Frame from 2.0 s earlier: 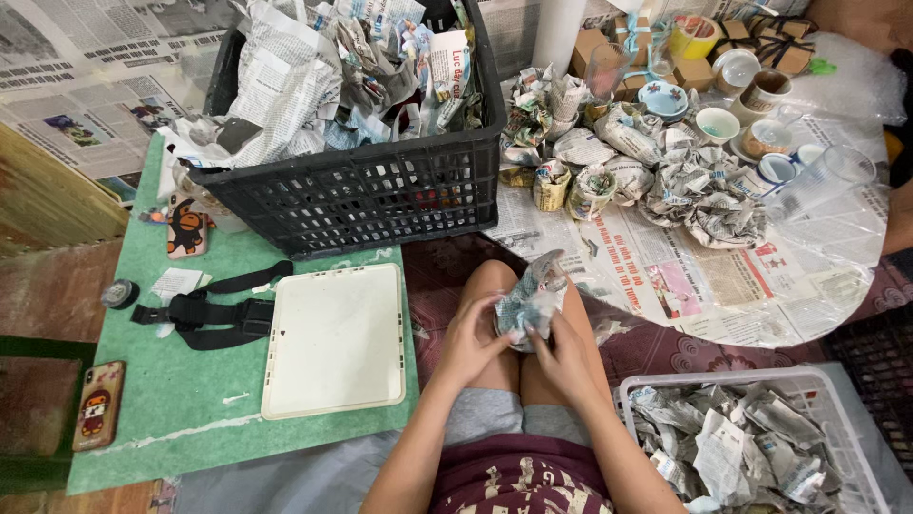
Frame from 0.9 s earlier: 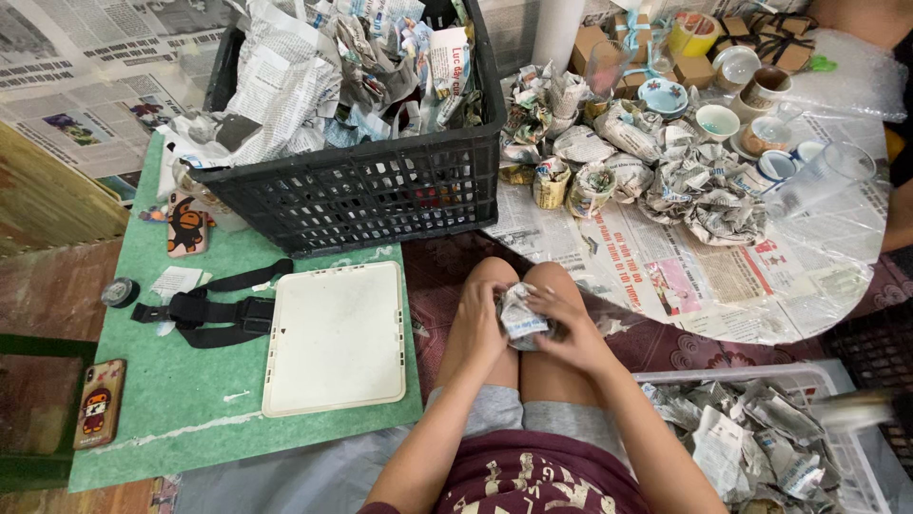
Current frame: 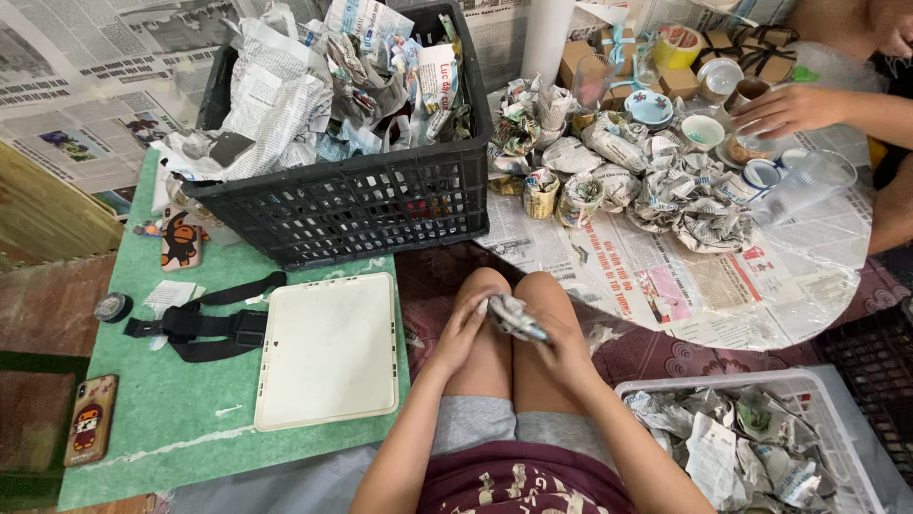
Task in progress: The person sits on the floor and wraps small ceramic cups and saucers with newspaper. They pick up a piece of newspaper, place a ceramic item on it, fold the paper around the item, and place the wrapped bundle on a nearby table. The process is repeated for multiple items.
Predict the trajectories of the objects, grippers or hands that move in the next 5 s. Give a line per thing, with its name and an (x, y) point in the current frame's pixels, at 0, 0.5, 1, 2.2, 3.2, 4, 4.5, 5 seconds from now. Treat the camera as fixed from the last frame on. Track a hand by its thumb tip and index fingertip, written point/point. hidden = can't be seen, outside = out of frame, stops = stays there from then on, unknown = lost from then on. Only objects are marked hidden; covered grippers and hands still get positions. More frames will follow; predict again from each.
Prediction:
newspaper sheet with blue patch: (515, 317) (524, 316) (541, 297) (532, 301) (503, 306) (528, 320) (548, 331) (557, 344)
left hand: (485, 306)/(496, 291) (511, 296)/(511, 283) (505, 290)/(502, 272) (505, 311)/(497, 290) (505, 319)/(514, 307) (524, 324)/(536, 307) (533, 344)/(549, 312) (533, 345)/(558, 321)
right hand: (534, 341)/(527, 317) (548, 316)/(535, 305) (545, 313)/(551, 303) (589, 341)/(595, 322) (545, 318)/(551, 295) (580, 312)/(580, 293) (581, 310)/(583, 301) (563, 357)/(571, 320)

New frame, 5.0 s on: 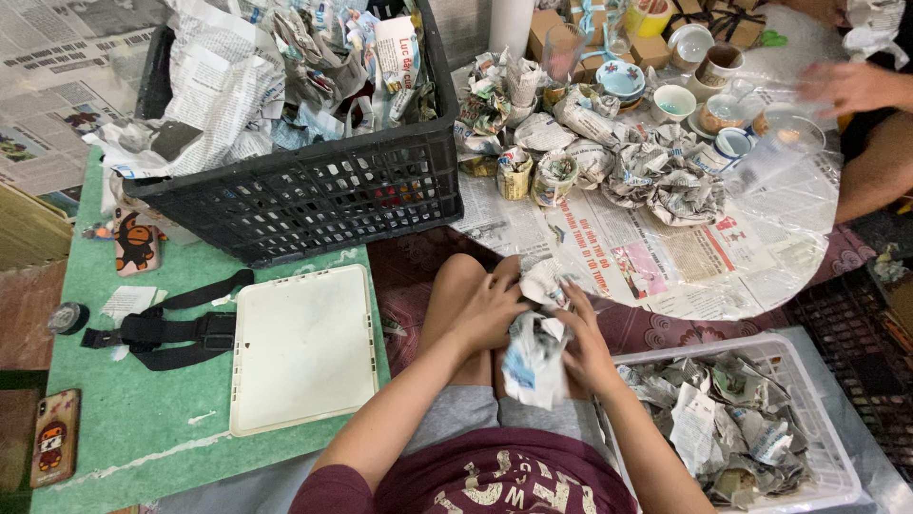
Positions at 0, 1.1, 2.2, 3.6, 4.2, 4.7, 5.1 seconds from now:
newspaper sheet with blue patch: (538, 331) (528, 286) (527, 298) (663, 234) (682, 178) stops
left hand: (514, 333)/(538, 307) (510, 300)/(520, 285) (525, 302)/(528, 275) (604, 216)/(592, 204) (657, 201)/(666, 171) (653, 211)/(663, 185) (646, 187)/(657, 166)
right hand: (544, 344)/(550, 307) (533, 307)/(551, 266) (544, 267)/(534, 270) (674, 245)/(697, 229) (685, 177)/(715, 162) (688, 170)/(700, 158) (666, 107)/(672, 93)

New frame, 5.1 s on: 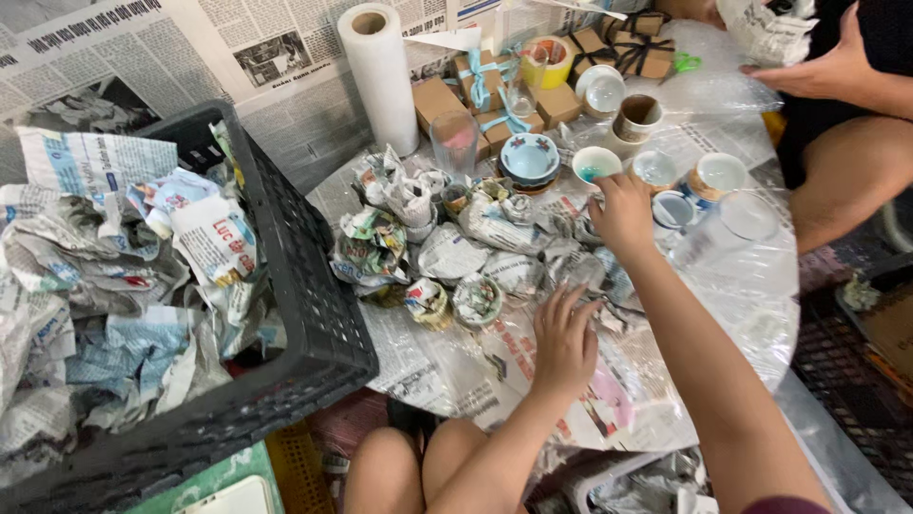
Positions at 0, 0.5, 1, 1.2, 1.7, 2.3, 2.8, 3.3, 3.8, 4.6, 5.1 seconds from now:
white cup with turquoise inside: (595, 167) (591, 161) (549, 314) (515, 362) stops
torn newspaper piece with green print: hidden hidden hidden hidden hidden hidden (701, 484) (644, 476) outside (418, 464) (413, 457)
left hand: (589, 328)/(597, 301) (572, 322)/(578, 296) (484, 330)/(492, 322) (493, 363)/(475, 348) (498, 379)/(479, 354) (639, 504)/(635, 462) outside/(636, 500) (615, 488)/(608, 459) outside (393, 464)/(395, 463) (354, 441)/(359, 440)
right hand: (592, 201)/(595, 184) (588, 179)/(594, 171) (561, 367)/(552, 350) (526, 401)/(516, 387) (525, 429)/(527, 400) outside (664, 482)/(667, 460) (682, 494)/(700, 474) outside (450, 470)/(448, 447) (454, 456)/(469, 432)

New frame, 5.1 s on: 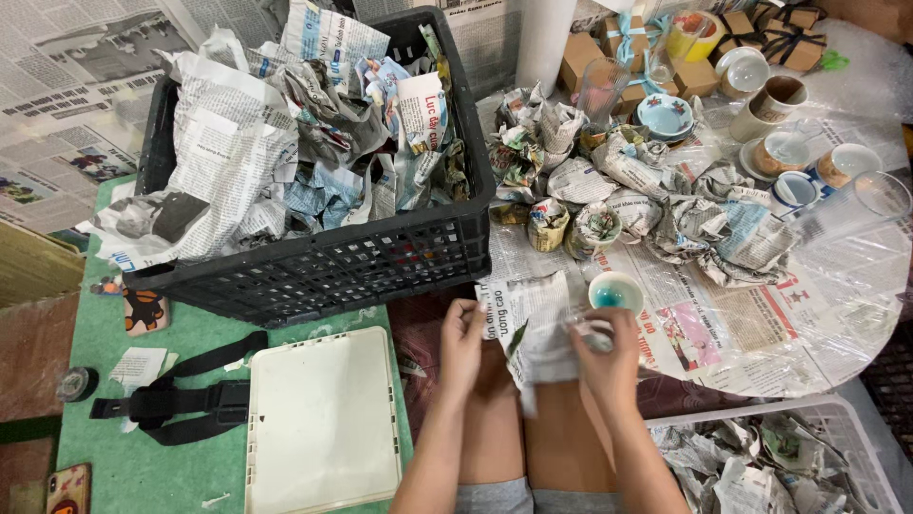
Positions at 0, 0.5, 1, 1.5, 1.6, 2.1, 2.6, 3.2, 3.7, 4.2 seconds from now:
white cup with turquoise inside: (615, 296) (615, 296) (615, 296) (615, 296) (615, 296) (611, 293) (652, 318) (556, 385) (536, 405) (521, 412)
torn newspaper piece with green print: (531, 328) (529, 329) (550, 343) (525, 353) (514, 357) (535, 379) (539, 382) (472, 338) (478, 375) (465, 372)
left hand: (484, 307)/(485, 309) (531, 328)/(525, 326) (456, 297)/(457, 303) (488, 322)/(479, 300) (549, 360)/(543, 328) (546, 363)/(527, 322) (561, 367)/(521, 315) (473, 340)/(441, 317) (502, 377)/(458, 354) (455, 386)/(432, 369)
right hand: (568, 333)/(583, 318) (535, 347)/(532, 334) (620, 320)/(613, 309) (599, 339)/(593, 341) (602, 335)/(597, 336) (607, 327)/(614, 314) (631, 346)/(650, 343) (559, 427)/(572, 412) (537, 453)/(553, 438) (511, 449)/(528, 443)

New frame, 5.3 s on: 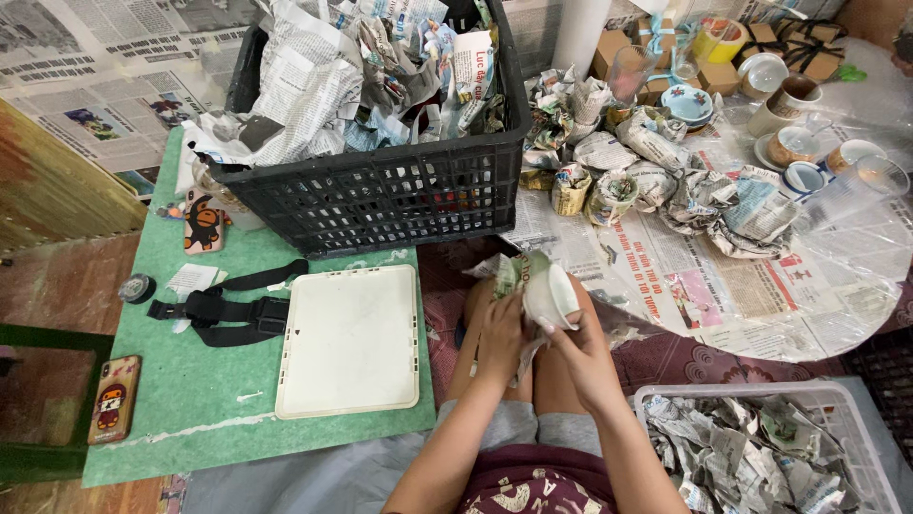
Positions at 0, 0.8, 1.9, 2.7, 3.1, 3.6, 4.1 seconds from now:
white cup with turquoise inside: (551, 298) (540, 315) (535, 321) (538, 328) (535, 326) (525, 321) (527, 323)
torn newspaper piece with green print: (511, 293) (508, 321) (515, 311) (524, 321) (516, 312) (506, 301) (515, 301)
left hand: (545, 329)/(524, 289) (499, 318)/(463, 274) (515, 326)/(496, 299) (520, 326)/(513, 304) (516, 327)/(508, 305) (504, 320)/(499, 300) (509, 319)/(508, 296)
right hand: (550, 326)/(556, 323) (536, 347)/(546, 338) (533, 355)/(543, 335) (565, 327)/(569, 316) (562, 318)/(564, 312) (549, 306)/(553, 304) (541, 314)/(542, 297)

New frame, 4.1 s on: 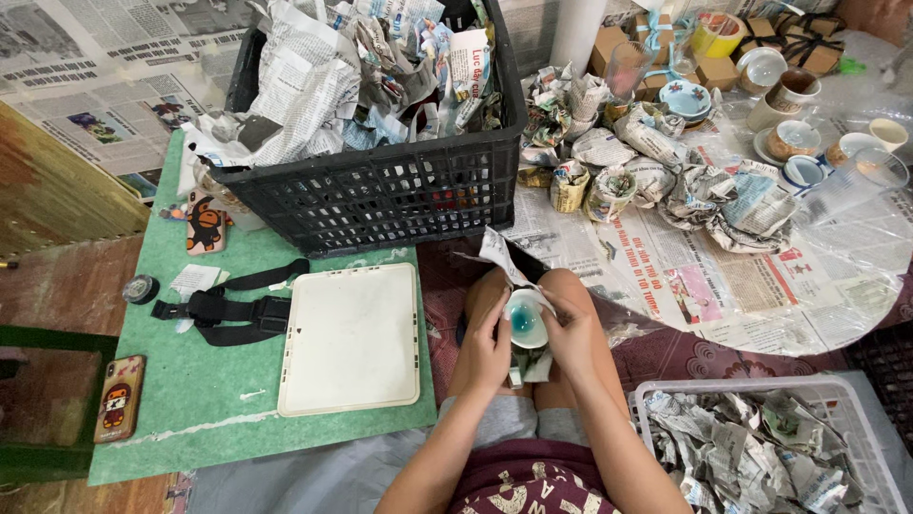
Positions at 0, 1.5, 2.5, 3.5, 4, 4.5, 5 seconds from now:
torn newspaper piece with green print: (514, 297) (519, 329) (515, 327) (515, 314) (517, 314) (524, 307) (524, 302)
left hand: (508, 314)/(506, 292) (523, 327)/(522, 315) (518, 328)/(518, 321) (486, 305)/(492, 288) (510, 361)/(503, 317) (526, 326)/(517, 318) (517, 317)/(509, 318)
right hand: (540, 309)/(541, 292) (541, 308)/(535, 292) (524, 354)/(529, 317) (528, 346)/(524, 334) (536, 330)/(532, 328) (537, 319)/(534, 311) (518, 322)/(523, 320)

